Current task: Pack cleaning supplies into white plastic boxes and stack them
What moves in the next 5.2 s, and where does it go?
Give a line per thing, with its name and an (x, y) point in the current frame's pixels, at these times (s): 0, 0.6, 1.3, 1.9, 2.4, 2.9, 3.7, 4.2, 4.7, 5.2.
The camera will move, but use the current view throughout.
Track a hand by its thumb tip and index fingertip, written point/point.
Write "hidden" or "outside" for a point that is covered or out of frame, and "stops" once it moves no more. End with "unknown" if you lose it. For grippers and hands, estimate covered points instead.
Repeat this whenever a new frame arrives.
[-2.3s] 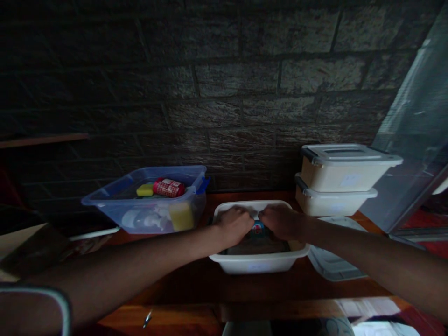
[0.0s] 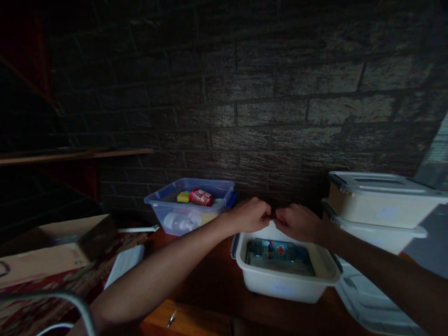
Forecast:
yellow and green sponge: (183, 197) (183, 197) (183, 197) (187, 192) (189, 188) (196, 185) (242, 176) (268, 184) (278, 191) (290, 188)
left hand: (267, 219)/(269, 221) (219, 186)/(220, 189) (193, 193)/(191, 191) unknown
right hand: (278, 221)/(282, 224) (239, 196)/(239, 191) (203, 195)/(205, 191) (204, 202)/(206, 198) (204, 198)/(206, 196) (200, 193)/(203, 190) (242, 159)/(242, 168) (274, 175)/(275, 185) (283, 193)/(280, 191) (293, 199)/(288, 185)

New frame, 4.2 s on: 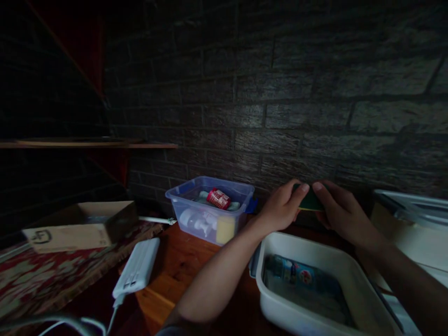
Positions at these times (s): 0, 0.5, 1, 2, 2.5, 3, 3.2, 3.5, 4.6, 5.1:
yellow and green sponge: (310, 199) (330, 210) (364, 210) (376, 202) (367, 194) (376, 201) (366, 209) (352, 216) (342, 202) (342, 207)
left hand: (311, 189)/(309, 199) (317, 204)/(315, 202) (319, 199)/(319, 202) (319, 208)/(322, 192) (311, 197)/(314, 188) (331, 222)/(315, 188) (329, 216)/(324, 198) (330, 212)/(326, 205) (321, 215)/(322, 198) (329, 222)/(330, 202)
right hand: (315, 188)/(312, 199) (327, 212)/(319, 208) (340, 221)/(331, 202) (351, 215)/(341, 195) (359, 209)/(339, 191) (342, 221)/(330, 192) (348, 223)/(330, 194) (355, 226)/(328, 197) (342, 219)/(337, 187) (336, 219)/(331, 197)

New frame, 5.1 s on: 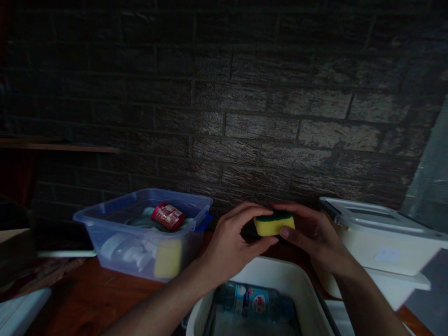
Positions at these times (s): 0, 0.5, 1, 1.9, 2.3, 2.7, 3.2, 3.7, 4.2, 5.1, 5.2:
yellow and green sponge: (274, 223) (273, 223) (274, 225) (269, 222) (274, 221) (273, 219) (274, 221) (270, 214) (273, 216) stops
left hand: (275, 239)/(276, 214) (269, 231)/(274, 214) (274, 240)/(276, 214) (270, 231)/(273, 212) (273, 236)/(273, 212) (263, 226)/(268, 214) (269, 231)/(267, 210) (262, 214)/(259, 203) (273, 233)/(263, 203) (267, 220)/(263, 200) (264, 217)/(263, 202)
right hand: (281, 234)/(277, 209) (285, 230)/(279, 210) (283, 235)/(278, 214) (278, 237)/(276, 208) (280, 232)/(276, 207) (282, 237)/(277, 207) (279, 233)/(272, 212) (283, 224)/(277, 199) (285, 229)/(279, 200) (287, 218)/(278, 209) (288, 219)/(279, 209)

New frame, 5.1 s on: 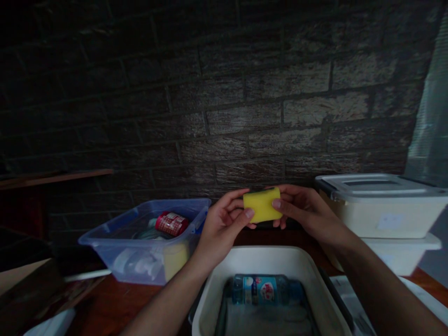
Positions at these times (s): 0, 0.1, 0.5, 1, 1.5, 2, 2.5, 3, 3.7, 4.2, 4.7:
yellow and green sponge: (262, 205) (263, 206) (260, 207) (261, 208) (260, 208) (260, 217) (261, 224) (260, 207) (263, 215) (257, 205) (258, 209)
left hand: (253, 210)/(250, 191) (250, 208)/(250, 193) (253, 211)/(250, 195) (262, 228)/(252, 195) (259, 221)/(253, 198) (247, 206)/(252, 202) (251, 210)/(252, 204) (263, 224)/(255, 205) (262, 224)/(260, 212) (256, 220)/(250, 207) (259, 222)/(253, 210)
right hand: (272, 205)/(266, 197) (274, 206)/(266, 197) (274, 219)/(264, 197) (272, 221)/(264, 190) (271, 222)/(265, 194) (273, 207)/(263, 200) (270, 213)/(265, 208) (271, 215)/(268, 195) (269, 222)/(262, 204) (265, 215)/(264, 197) (260, 225)/(261, 209)

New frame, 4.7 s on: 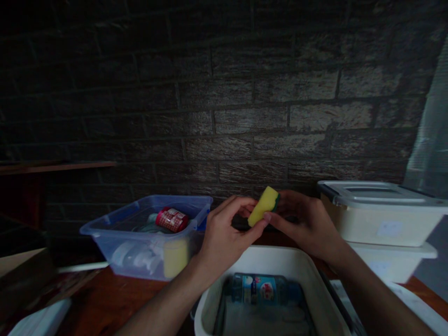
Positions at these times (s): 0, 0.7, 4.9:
left hand: (264, 220)/(260, 208) (258, 211)/(258, 197) unknown
right hand: (266, 223)/(266, 208) (275, 217)/(270, 188) unknown

